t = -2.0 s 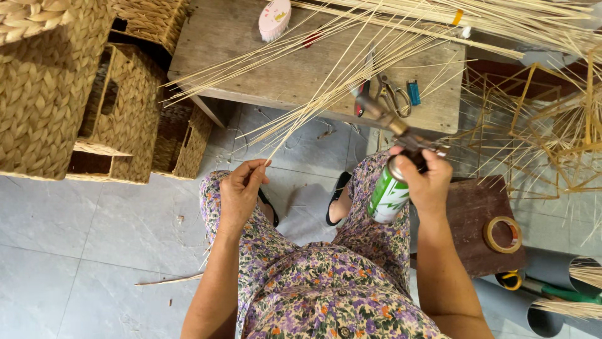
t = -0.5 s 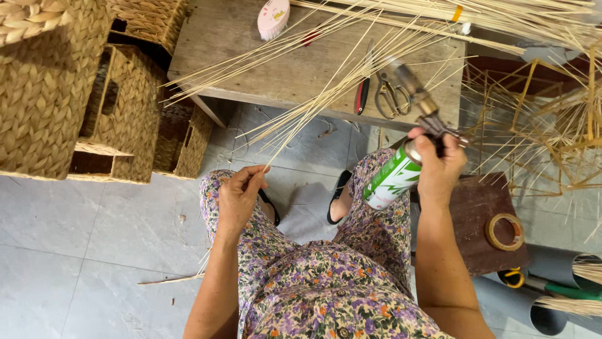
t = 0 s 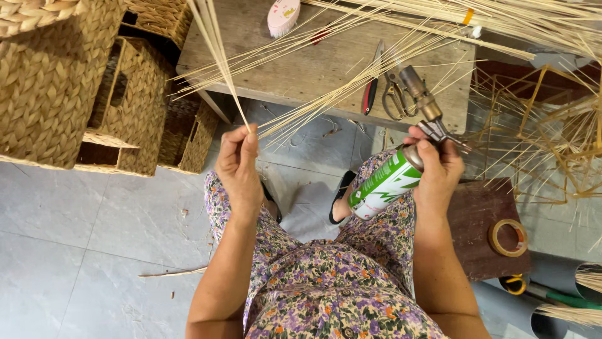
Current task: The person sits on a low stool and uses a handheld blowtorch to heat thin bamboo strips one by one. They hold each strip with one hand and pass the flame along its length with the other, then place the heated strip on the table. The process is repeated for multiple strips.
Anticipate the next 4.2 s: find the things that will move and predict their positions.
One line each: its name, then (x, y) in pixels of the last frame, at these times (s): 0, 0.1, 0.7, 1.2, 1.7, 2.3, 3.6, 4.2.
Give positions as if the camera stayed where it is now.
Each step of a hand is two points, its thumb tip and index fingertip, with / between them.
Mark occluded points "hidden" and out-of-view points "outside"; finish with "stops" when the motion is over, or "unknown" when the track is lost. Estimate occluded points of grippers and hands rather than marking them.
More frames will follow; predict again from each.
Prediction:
blowtorch with green gas canister: (410, 158) (403, 159) (377, 167) (387, 157) (396, 153) (404, 164) (422, 154) (393, 178)
small bunch of bamboo strips: (233, 94) (199, 91) (285, 145) (354, 153) (354, 156) (314, 107) (327, 119) (314, 117)
left hand: (252, 134)/(253, 128) (262, 132)/(263, 130) (344, 152)/(345, 148) (354, 172)/(356, 163) (332, 170)/(335, 165) (281, 156)/(288, 152) (277, 172)/(287, 171) (278, 160)/(287, 161)
right hand: (424, 143)/(425, 129) (417, 143)/(417, 130) (384, 153)/(382, 143) (394, 141)/(393, 135) (403, 135)/(402, 131) (411, 150)/(410, 142) (430, 139)/(433, 128) (389, 172)/(388, 155)

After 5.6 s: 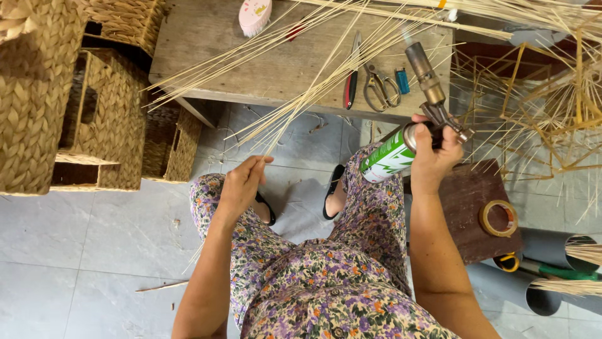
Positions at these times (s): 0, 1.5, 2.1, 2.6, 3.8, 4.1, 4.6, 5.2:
blowtorch with green gas canister: (410, 138) (426, 144) (423, 144) (417, 141) (388, 148) (363, 164) (407, 134) (411, 136)
small bunch of bamboo strips: hidden hidden (251, 55) (252, 51) (271, 94) (273, 114) (281, 128) (282, 127)
left hand: (262, 164)/(270, 160) (241, 64)/(240, 59) (239, 61)/(235, 62) (235, 55)/(237, 51) (242, 141)/(241, 137) (246, 153)/(245, 148) (246, 163)/(245, 158) (244, 168)/(244, 164)
right hand: (421, 126)/(430, 112) (436, 139)/(441, 135) (434, 138)/(438, 133) (427, 136)/(432, 129) (393, 142)/(402, 123) (359, 162)/(362, 143) (417, 121)/(420, 109) (422, 124)/(425, 111)

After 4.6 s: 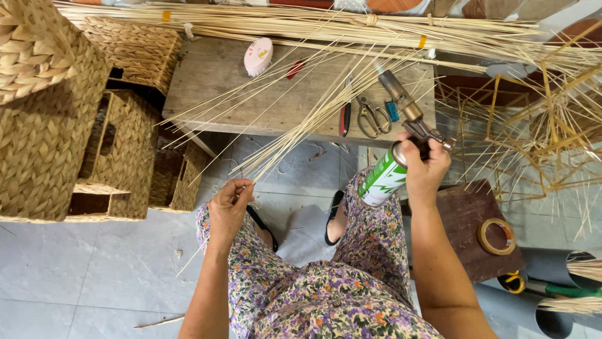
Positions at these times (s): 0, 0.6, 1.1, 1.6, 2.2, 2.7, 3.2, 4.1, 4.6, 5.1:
blowtorch with green gas canister: (400, 154) (404, 156) (398, 165) (367, 197) (381, 181) (391, 168) (387, 173) (378, 183) (375, 189) (408, 164)
small bunch of bamboo strips: (282, 153) (284, 153) (282, 152) (288, 146) (289, 145) (288, 148) (291, 149) (289, 146) (291, 147) (271, 137)
left hand: (250, 187)/(249, 182) (249, 192)/(248, 188) (250, 191)/(250, 187) (259, 181)/(257, 177) (261, 182)/(262, 178) (260, 184)/(261, 182) (259, 189)/(260, 185) (259, 183)/(260, 181) (260, 184)/(262, 182) (247, 185)/(248, 181)
right hand: (408, 142)/(409, 131) (412, 145)/(414, 133) (404, 150)/(405, 143) (360, 197)/(356, 180) (384, 172)/(383, 159) (398, 156)/(398, 143) (389, 164)/(389, 150) (379, 173)/(378, 163) (375, 181)/(373, 166) (419, 149)/(419, 140)

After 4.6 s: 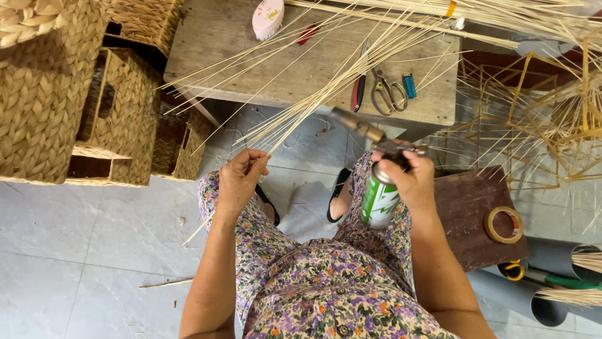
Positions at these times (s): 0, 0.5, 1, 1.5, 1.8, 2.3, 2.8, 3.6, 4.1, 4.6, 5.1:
blowtorch with green gas canister: (383, 172) (421, 148) (383, 157) (374, 158) (381, 159) (387, 160) (411, 159) (386, 193) (408, 185) (419, 158) (391, 147)
small bunch of bamboo strips: (298, 122) (277, 110) (190, 110) (360, 146) (339, 141) (353, 156) (332, 162) (315, 112) (318, 108) (310, 99) (306, 93)
left hand: (264, 159)/(266, 158) (250, 159)/(252, 156) (275, 133)/(269, 132) (331, 162)/(335, 158) (322, 161)/(326, 150) (332, 172)/(335, 153) (336, 164)/(339, 156) (274, 175)/(282, 174) (269, 174)/(279, 175) (267, 168)/(277, 169) (267, 157)/(277, 158)
right hand: (384, 164)/(383, 148) (434, 133)/(436, 123) (395, 142)/(394, 127) (378, 147)/(378, 137) (386, 146)/(387, 137) (391, 146)/(391, 139) (422, 142)/(422, 135) (383, 188)/(382, 167) (413, 175)/(412, 159) (432, 142)/(432, 133) (399, 133)/(397, 125)

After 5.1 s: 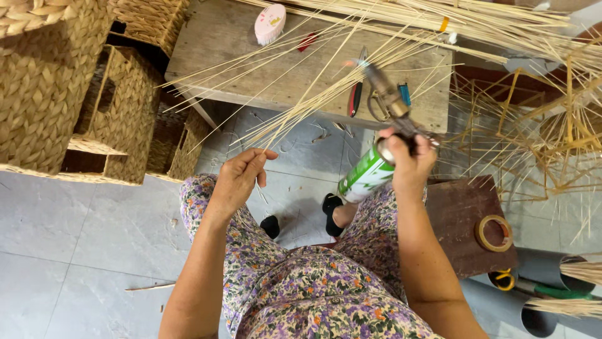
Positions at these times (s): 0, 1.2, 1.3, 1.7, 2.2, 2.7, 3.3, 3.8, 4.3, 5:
blowtorch with green gas canister: (386, 151) (405, 136) (404, 134) (397, 135) (384, 133) (383, 133) (384, 130) (376, 142) (348, 173) (367, 149)
small bunch of bamboo strips: (305, 95) (337, 91) (337, 89) hidden hidden hidden hidden hidden hidden hidden
small bunch of bamboo strips: hidden hidden hidden hidden (264, 81) (264, 64) (268, 65) (260, 89) (267, 112) (264, 108)
left hand: (264, 156)/(274, 158) (338, 79)/(346, 67) (343, 83)/(349, 68) (282, 82)/(269, 61) (258, 80)/(251, 75) (264, 63)/(261, 64) (264, 68)/(260, 66) (236, 122)/(233, 119) (233, 145)/(230, 144) (238, 138)/(236, 136)
right hand: (393, 138)/(392, 130) (418, 126)/(419, 122) (418, 123)/(417, 120) (407, 125)/(408, 120) (393, 122)/(397, 116) (392, 121)/(394, 117) (392, 119)/(393, 116) (385, 131)/(393, 118) (353, 163)/(356, 150) (377, 132)/(377, 126)

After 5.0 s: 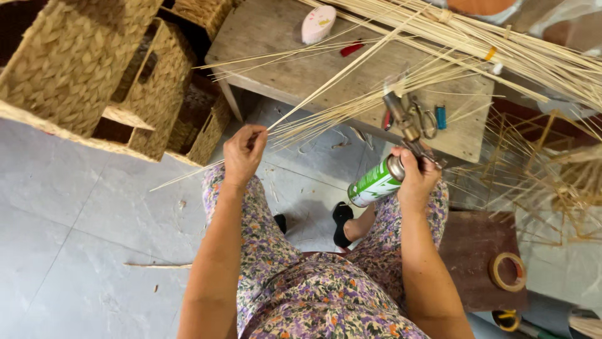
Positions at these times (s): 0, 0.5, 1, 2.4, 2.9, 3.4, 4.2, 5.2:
blowtorch with green gas canister: (394, 167) (411, 130) (408, 131) (388, 158) (380, 165) (378, 163) (366, 167) (398, 157)
small bunch of bamboo strips: (297, 107) (315, 87) (314, 88) (293, 113) (293, 114) (289, 109) (297, 110) (227, 73)
left hand: (265, 133)/(264, 131) (285, 113)/(283, 109) (285, 111)/(283, 108) (259, 135)/(256, 134) (264, 134)/(261, 131) (266, 131)/(262, 130) (267, 132)/(265, 131) (238, 99)/(235, 99)
right hand: (408, 152)/(408, 145) (420, 116)/(417, 117) (416, 122)/(412, 119) (398, 144)/(399, 136) (384, 152)/(386, 142) (381, 150)/(384, 137) (368, 155)/(370, 144) (412, 140)/(409, 136)

